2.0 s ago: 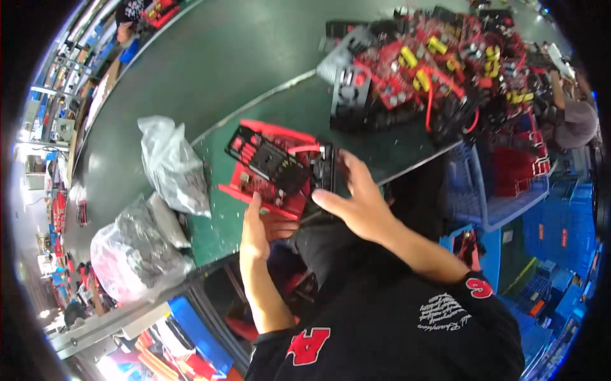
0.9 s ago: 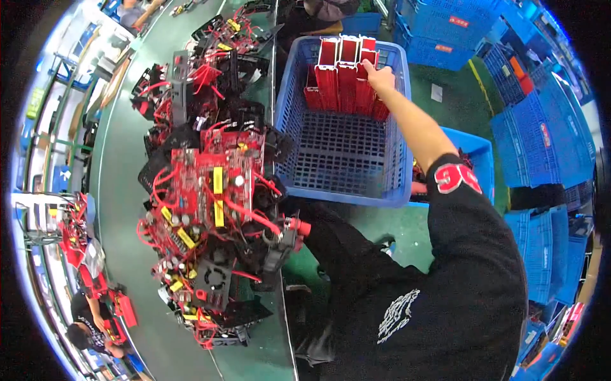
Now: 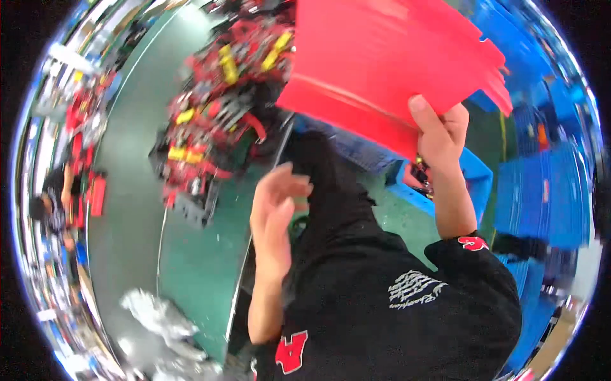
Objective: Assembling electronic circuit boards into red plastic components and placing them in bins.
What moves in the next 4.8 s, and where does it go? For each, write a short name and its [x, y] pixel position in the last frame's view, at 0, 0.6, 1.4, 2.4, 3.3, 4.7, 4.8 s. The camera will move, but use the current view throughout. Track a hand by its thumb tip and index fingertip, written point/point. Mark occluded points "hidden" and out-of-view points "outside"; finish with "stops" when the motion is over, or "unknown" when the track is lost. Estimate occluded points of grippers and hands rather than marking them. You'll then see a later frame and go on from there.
red ribbed housing shell: [387, 67] [225, 232] [223, 254] [198, 266] [196, 270] stops
red circuit board with black end panels: hidden hidden hidden [272, 18] [235, 207] [267, 236] [267, 240]
left hand: [289, 197]/[290, 167] [178, 264]/[159, 263] [252, 302]/[222, 283] [213, 277]/[210, 279] [211, 276]/[237, 244] [265, 218]/[235, 234] [272, 221]/[243, 239]
right hand: [423, 97]/[418, 80] [247, 213]/[235, 211] [237, 259]/[237, 257] outside [267, 130]/[232, 86] [293, 231]/[274, 218] [296, 236]/[276, 223]

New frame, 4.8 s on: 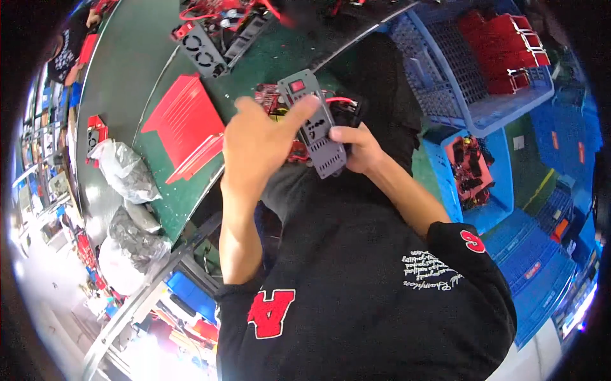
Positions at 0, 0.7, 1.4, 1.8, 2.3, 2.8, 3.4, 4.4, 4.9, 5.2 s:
red ribbed housing shell: [186, 127] [190, 143] [194, 139] [194, 142] [193, 140] [198, 152] [194, 158] [225, 132] [200, 93] [124, 52]
red circuit board with black end panels: [291, 122] [263, 149] [238, 142] [236, 147] [229, 147] [223, 112] [219, 96] [166, 147] [161, 95] [113, 37]
left hand: [313, 103]/[260, 108] [199, 169]/[193, 142] [199, 168]/[195, 139] [200, 168]/[195, 139] [197, 168]/[193, 139] [204, 175]/[197, 144] [204, 171]/[196, 146] [196, 165]/[164, 168] [178, 107]/[199, 99] [141, 51]/[147, 41]
right hand: [330, 135]/[312, 108] [349, 155]/[312, 130] [290, 159]/[280, 102] [295, 161]/[279, 107] [289, 158]/[274, 110] [282, 163]/[274, 107] [277, 166]/[272, 111] [209, 151]/[206, 133] [214, 123]/[227, 70] [298, 111]/[299, 84]

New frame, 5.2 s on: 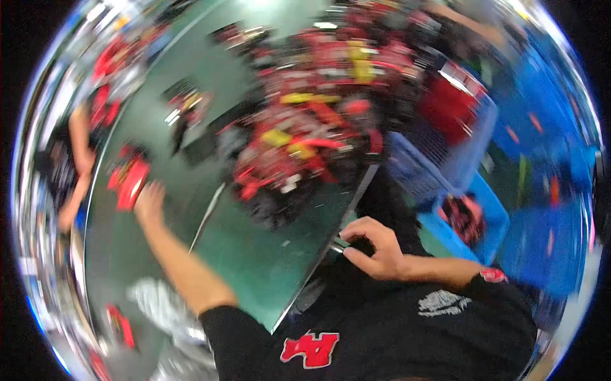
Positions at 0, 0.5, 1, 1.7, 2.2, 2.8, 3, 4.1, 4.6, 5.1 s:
red ribbed housing shell: [129, 181] [101, 252] stops
red circuit board with black end panels: [130, 170] [99, 176] stops
red ribbed housing shell: hidden [466, 107] [482, 108] [297, 308] [288, 293] [298, 283] [298, 274] [320, 332] [293, 323] [263, 295]
red circuit board with black end panels: [189, 110] [189, 110] [189, 110] [189, 110] [189, 110] [189, 110] [189, 110] [189, 110] [189, 110] [155, 186]
left hand: [161, 191]/[164, 180] [206, 278]/[203, 278] [236, 282]/[236, 274] [280, 336]/[255, 304] [272, 310]/[255, 307] [259, 289]/[252, 287] [254, 303]/[258, 295] [283, 312]/[269, 300] [263, 304]/[259, 296] [238, 276]/[236, 270]
right hand: [350, 246]/[347, 227] [471, 98]/[477, 105] [493, 97]/[494, 93] [393, 282]/[366, 283] [344, 301]/[306, 260] [343, 292]/[315, 256] [347, 282]/[314, 230] [311, 289]/[301, 301] [263, 306]/[265, 297] [133, 211]/[148, 211]

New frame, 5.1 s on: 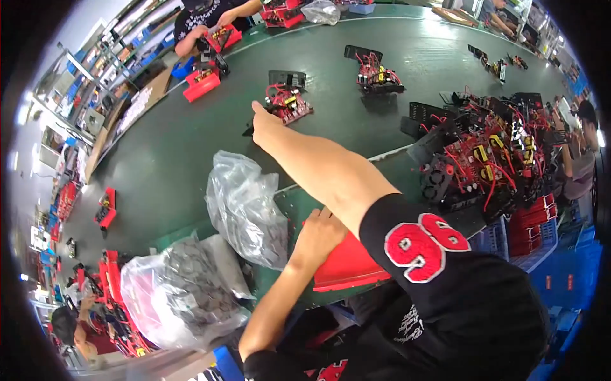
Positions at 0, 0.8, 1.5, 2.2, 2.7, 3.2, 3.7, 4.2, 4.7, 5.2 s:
red ribbed housing shell: [348, 259] [328, 240] [328, 240] [328, 240] [331, 238] [332, 240] [335, 244] [330, 238] [328, 240] [338, 238]
red circuit board with black end panels: [285, 104] [447, 201] [493, 236] [484, 251] [446, 263] [420, 264] [417, 262] [412, 259] [399, 262] [347, 238]
left hand: [340, 227]/[342, 221] [364, 247]/[393, 240] [447, 258]/[421, 240] [457, 272]/[427, 239] [334, 268]/[342, 250] [335, 270]/[345, 250] [336, 274]/[347, 254] [336, 277]/[345, 253] [338, 278]/[346, 254] [333, 263]/[292, 245]
right hand: [257, 104]/[266, 117] [504, 181]/[493, 141] [470, 249]/[465, 235] [458, 302]/[450, 262] [432, 304]/[430, 262] [423, 301]/[420, 262] [425, 300]/[418, 263] [424, 303]/[413, 267] [415, 305]/[410, 266] [378, 263]/[381, 234]

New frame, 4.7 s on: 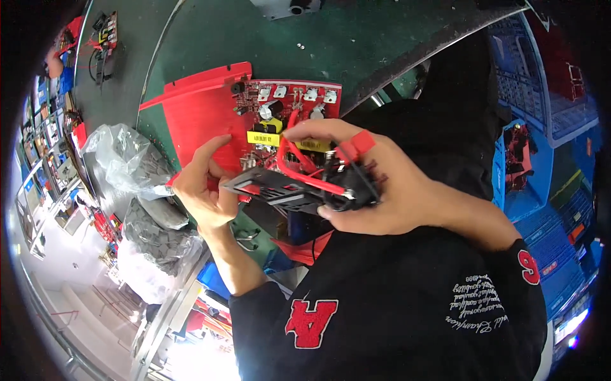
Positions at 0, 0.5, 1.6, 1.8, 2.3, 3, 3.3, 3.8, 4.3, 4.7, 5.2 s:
red circuit board with black end panels: [288, 131] [231, 103] hidden hidden hidden hidden hidden hidden hidden hidden hidden
red circuit board with black end panels: [104, 38] [104, 38] [108, 63] [105, 70] [174, 115] [298, 106] [305, 102] [415, 113] [557, 166] [543, 163] [561, 200]
left hand: [226, 175]/[224, 136] [217, 154]/[166, 163] [116, 73]/[108, 75] [88, 78]/[85, 76] [174, 100]/[171, 88] [238, 131]/[220, 128] [258, 91]/[232, 54] [420, 176]/[374, 86] unknown
right hand: [337, 210]/[303, 141] [252, 144]/[245, 91] [318, 129]/[304, 86] [294, 127]/[278, 90] [204, 170]/[215, 54] [337, 151]/[339, 101] [318, 156]/[319, 108] [433, 209]/[418, 129] [551, 214]/[558, 175] [546, 206]/[543, 174] [567, 178]/[567, 185]

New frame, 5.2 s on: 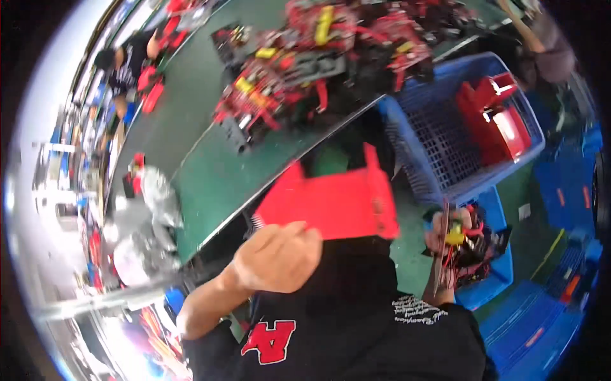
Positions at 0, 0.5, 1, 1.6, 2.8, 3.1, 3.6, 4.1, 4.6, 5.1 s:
red circuit board with black end panels: [456, 243] [386, 206] [362, 217] [287, 221] [257, 194] [258, 195] [257, 194] [251, 196] [248, 197] [239, 188]
red ribbed housing shell: [329, 202] [205, 204] [216, 204] [219, 189] [211, 188] [212, 188] [213, 186] [214, 183] stops
left hand: [308, 240]/[315, 241] [231, 225]/[228, 220] [203, 219]/[190, 222] [205, 169]/[198, 162] [220, 205]/[218, 177] [220, 204]/[218, 176] [219, 206]/[219, 176] [220, 210]/[221, 179] [223, 208]/[220, 179] [225, 208]/[222, 179]
right hand: [472, 224]/[469, 229] [419, 187]/[397, 190] [396, 188]/[389, 188] [314, 225]/[314, 200] [271, 225]/[276, 191] [274, 223]/[278, 191] [274, 223]/[275, 190] [265, 232]/[261, 201] [260, 232]/[258, 203] [246, 222]/[246, 195]

